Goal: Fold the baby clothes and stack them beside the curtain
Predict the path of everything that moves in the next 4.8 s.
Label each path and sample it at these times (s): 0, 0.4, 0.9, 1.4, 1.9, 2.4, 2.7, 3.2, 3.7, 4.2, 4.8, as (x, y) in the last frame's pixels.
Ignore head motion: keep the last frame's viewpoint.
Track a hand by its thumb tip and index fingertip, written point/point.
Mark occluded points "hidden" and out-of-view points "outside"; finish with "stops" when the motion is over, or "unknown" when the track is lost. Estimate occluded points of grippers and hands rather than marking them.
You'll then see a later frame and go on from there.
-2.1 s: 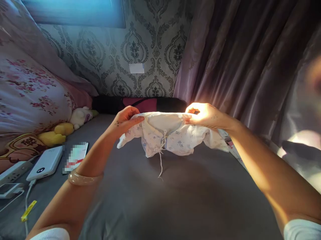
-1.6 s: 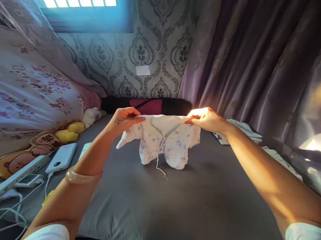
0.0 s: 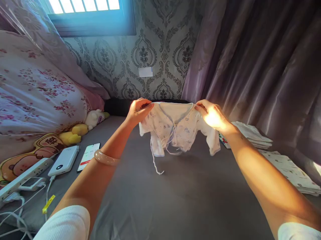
white baby shirt with blue trim: (174, 127) (172, 116) (177, 119) (175, 119) (176, 121) (179, 123) (177, 126) (175, 149) (170, 160) (171, 153) (170, 151)
left hand: (154, 105)/(153, 107) (159, 103)/(158, 103) (160, 98)/(159, 100) (161, 103)/(160, 104) (162, 103)/(159, 105) (159, 105)/(158, 105) (155, 107)/(156, 106) (144, 112)/(144, 111) (156, 135)/(156, 136) (157, 132)/(156, 133) (165, 132)/(166, 131)
right hand: (196, 106)/(193, 107) (197, 101)/(194, 103) (199, 96)/(197, 97) (196, 101)/(195, 104) (194, 104)/(193, 108) (198, 103)/(196, 105) (203, 106)/(198, 107) (209, 116)/(205, 115) (183, 136)/(183, 137) (180, 134)/(181, 135) (195, 130)/(194, 136)

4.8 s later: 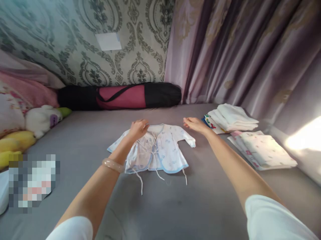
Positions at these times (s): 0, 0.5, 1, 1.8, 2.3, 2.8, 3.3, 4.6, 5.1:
left hand: (148, 126)/(149, 125) (173, 134)/(172, 129) (170, 136)/(171, 128) (175, 135)/(171, 127) (166, 130)/(165, 123) (114, 146)/(109, 148) (103, 135)/(104, 136) (122, 139)/(122, 132) (111, 139)/(109, 132)
right hand: (182, 119)/(182, 125) (191, 137)/(190, 136) (206, 134)/(199, 131) (196, 126)/(197, 125) unknown

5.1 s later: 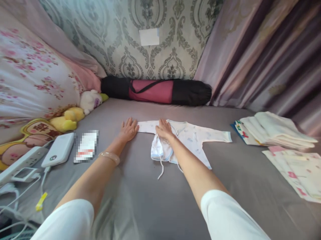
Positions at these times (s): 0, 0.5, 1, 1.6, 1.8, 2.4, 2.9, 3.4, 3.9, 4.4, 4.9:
left hand: (138, 126)/(137, 121) (173, 147)/(174, 147) (171, 150)/(171, 149) (178, 146)/(180, 151) (178, 151)/(181, 154) (176, 146)/(177, 150) (173, 131)/(178, 132) (175, 131)/(178, 130) (174, 130)/(178, 130) (155, 135)/(155, 135) (154, 160)/(150, 157)
right hand: (158, 125)/(160, 119) (182, 139)/(183, 142) (180, 153)/(179, 151) (182, 142)/(181, 140) (180, 143)/(179, 140) (184, 132)/(179, 131) (184, 134)/(180, 132) (185, 133)/(181, 132) (184, 132)/(181, 130) (203, 143)/(200, 144) (203, 168)/(203, 164)

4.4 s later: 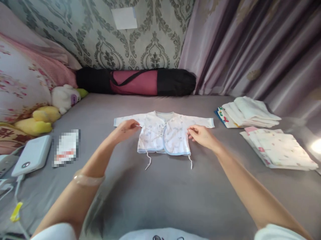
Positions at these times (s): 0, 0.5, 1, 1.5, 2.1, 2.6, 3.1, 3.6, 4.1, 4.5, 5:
left hand: (141, 128)/(141, 128) (141, 152)/(138, 149) (138, 151)/(141, 143) (138, 153)/(142, 150) (163, 150)/(163, 151) (159, 150)/(163, 151) (164, 123)/(166, 121) (166, 119)/(168, 119) (159, 136)/(160, 137) (161, 149)/(162, 148) (160, 151)/(161, 153)
right hand: (188, 131)/(185, 132) (188, 153)/(189, 150) (192, 153)/(189, 145) (195, 153)/(187, 148) (172, 152)/(168, 149) (167, 154)/(164, 150) (175, 145)/(173, 135) (174, 149)/(172, 138) (170, 147)/(169, 139) (171, 141)/(170, 141) (164, 129)/(166, 135)

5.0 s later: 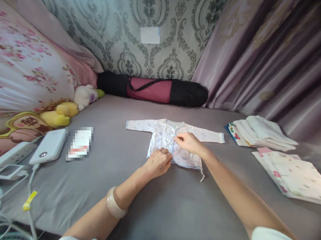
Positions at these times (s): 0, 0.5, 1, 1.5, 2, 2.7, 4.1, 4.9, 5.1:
left hand: (169, 160)/(169, 162) (169, 161)/(170, 163) (175, 156)/(169, 160) (170, 157)/(170, 157) (180, 146)/(184, 141) (180, 145)/(180, 139) (191, 136)/(188, 128) stops
right hand: (175, 138)/(176, 144) (167, 126)/(168, 126) (178, 127)/(175, 128) (178, 128)/(176, 128) (188, 145)/(184, 137) (206, 160)/(201, 154) (193, 135)/(193, 129) (215, 132)/(217, 132) (219, 130)/(221, 130)

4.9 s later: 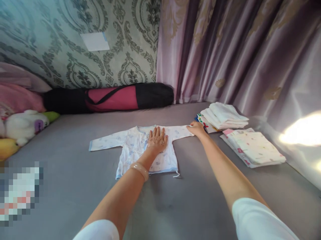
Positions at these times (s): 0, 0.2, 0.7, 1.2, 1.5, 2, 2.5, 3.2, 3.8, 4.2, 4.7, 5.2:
left hand: (166, 136)/(163, 129) (166, 137)/(163, 129) (167, 136)/(164, 129) (167, 136)/(162, 129) (168, 135)/(163, 129) (102, 137)/(103, 135) (97, 139)/(95, 141) (91, 139)/(92, 140) (120, 139)/(120, 132) (99, 147)/(97, 138) (132, 139)/(138, 133) (138, 141)/(142, 133)
right hand: (187, 126)/(189, 126) (189, 123)/(191, 123) (189, 125)/(188, 122) (172, 132)/(173, 126) (179, 128)/(181, 122) (128, 133)/(129, 128) (121, 137)/(127, 129) (122, 138)/(127, 129) (123, 137)/(126, 129) (122, 136)/(126, 129) (118, 165)/(118, 153) (114, 183)/(118, 162)

